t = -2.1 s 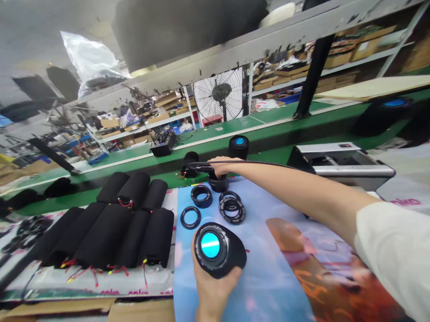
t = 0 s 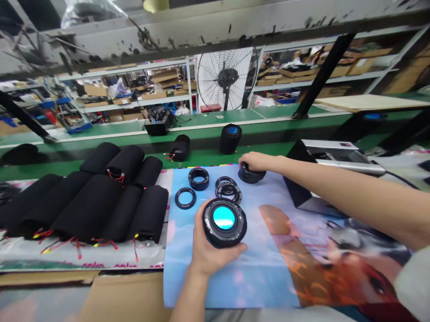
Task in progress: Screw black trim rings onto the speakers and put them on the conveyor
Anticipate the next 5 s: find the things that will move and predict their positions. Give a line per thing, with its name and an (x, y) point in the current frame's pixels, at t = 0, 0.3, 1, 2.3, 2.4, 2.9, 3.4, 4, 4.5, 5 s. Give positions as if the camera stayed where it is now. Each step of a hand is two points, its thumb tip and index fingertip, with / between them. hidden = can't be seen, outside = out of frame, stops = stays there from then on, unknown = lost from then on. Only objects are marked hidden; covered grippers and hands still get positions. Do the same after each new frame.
black cylindrical speaker with blue cone: (224, 223) (239, 226) (291, 245) (285, 244) (283, 242) (287, 237) (291, 238) (291, 241) (289, 248) (290, 252)
stack of black trim rings: (251, 172) (265, 178) stops
black trim ring: hidden hidden (284, 174) (284, 174) (284, 174) (312, 228) (296, 237) (293, 241) (288, 250) (286, 253)
left hand: (247, 246)/(210, 202) (266, 245)/(216, 208) (313, 293)/(277, 202) (315, 303)/(271, 211) (310, 297)/(271, 209) (327, 289)/(261, 196) (326, 296)/(254, 197) (333, 302)/(260, 204) (332, 305)/(273, 212) (315, 305)/(248, 205)
right hand: (240, 171)/(241, 167) (253, 175)/(247, 168) (311, 307)/(268, 207) (278, 215)/(270, 194) (268, 192)/(267, 168) (319, 236)/(308, 171) (292, 255)/(294, 199) (293, 267)/(293, 207) (294, 270)/(282, 210) (279, 280)/(297, 208)

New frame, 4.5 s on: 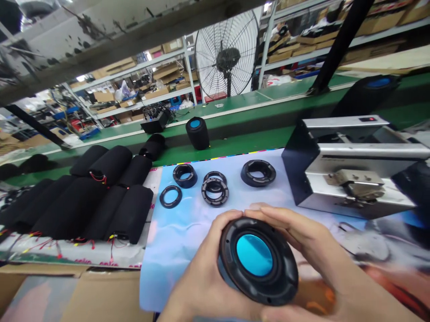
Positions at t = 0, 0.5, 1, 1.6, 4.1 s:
black cylindrical speaker with blue cone: (255, 259) (252, 265) (244, 242) (302, 231) (317, 221)
black corded electric screwdriver: (418, 186) (418, 186) (418, 186) outside hidden
black trim ring: (259, 260) (252, 265) (240, 243) (288, 228) (310, 220)
left hand: outside/(244, 215) outside/(214, 206) (277, 275)/(232, 207) (329, 254)/(283, 198) (371, 262)/(307, 187)
right hand: (262, 286)/(254, 212) (239, 298)/(256, 213) (408, 244)/(329, 192) outside unknown

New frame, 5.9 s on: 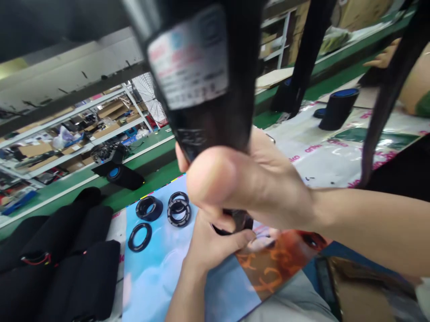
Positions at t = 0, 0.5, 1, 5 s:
black cylindrical speaker with blue cone: (234, 222) (228, 214) (229, 215) (138, 176)
black cylindrical speaker with blue cone: (125, 177) (125, 177) (125, 177) (205, 268)
black corded electric screwdriver: hidden (309, 65) (269, 121) (212, 139)
left hand: (255, 229)/(234, 211) (253, 233)/(219, 190) (255, 231)/(220, 190) (221, 283)/(160, 245)

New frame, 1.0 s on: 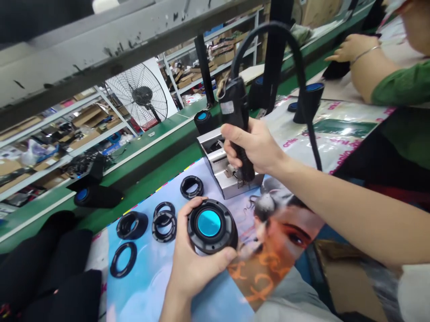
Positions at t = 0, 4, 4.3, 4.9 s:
black cylindrical speaker with blue cone: (212, 227) (97, 210) stops
black cylindrical speaker with blue cone: (98, 196) (183, 296) (186, 307) (172, 291)
black corded electric screwdriver: (238, 128) (184, 149) (204, 194) (201, 189)
left hand: (237, 248)/(200, 203) (208, 310)/(136, 279) outside/(143, 276) outside/(142, 261)
right hand: (223, 120)/(231, 131) (155, 175)/(172, 156) (185, 205)/(185, 184) (184, 197)/(185, 178)

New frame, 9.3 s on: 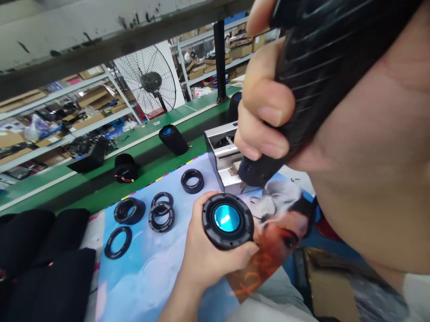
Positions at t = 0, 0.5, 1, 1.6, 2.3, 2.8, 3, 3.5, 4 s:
black corded electric screwdriver: (319, 85) (308, 79) (299, 75) hidden (327, 75) (314, 68) (310, 66) (261, 120) hidden
left hand: (259, 244)/(219, 196) (259, 242)/(220, 197) (258, 247)/(212, 191) (257, 241)/(215, 191) (255, 236)/(228, 201) (255, 242)/(221, 200) (264, 250)/(217, 194) (263, 249)/(217, 194) (258, 245)/(222, 197)

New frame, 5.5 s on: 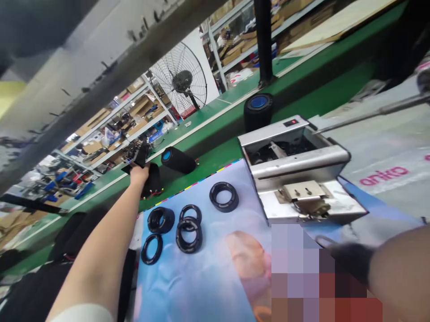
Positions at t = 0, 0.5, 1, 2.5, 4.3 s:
black cylindrical speaker with blue cone: (140, 157) (130, 176) (100, 233) stops
black cylindrical speaker with blue cone: (178, 160) (178, 160) (148, 304) (234, 284) (251, 277)
black corded electric screwdriver: hidden hidden (236, 198) (375, 311) hidden
black trim ring: (224, 194) (224, 194) (224, 194) (276, 242) hidden
left hand: (151, 154)/(147, 155) (167, 154)/(145, 140) outside/(75, 270) outside/(186, 257) outside/(205, 240)

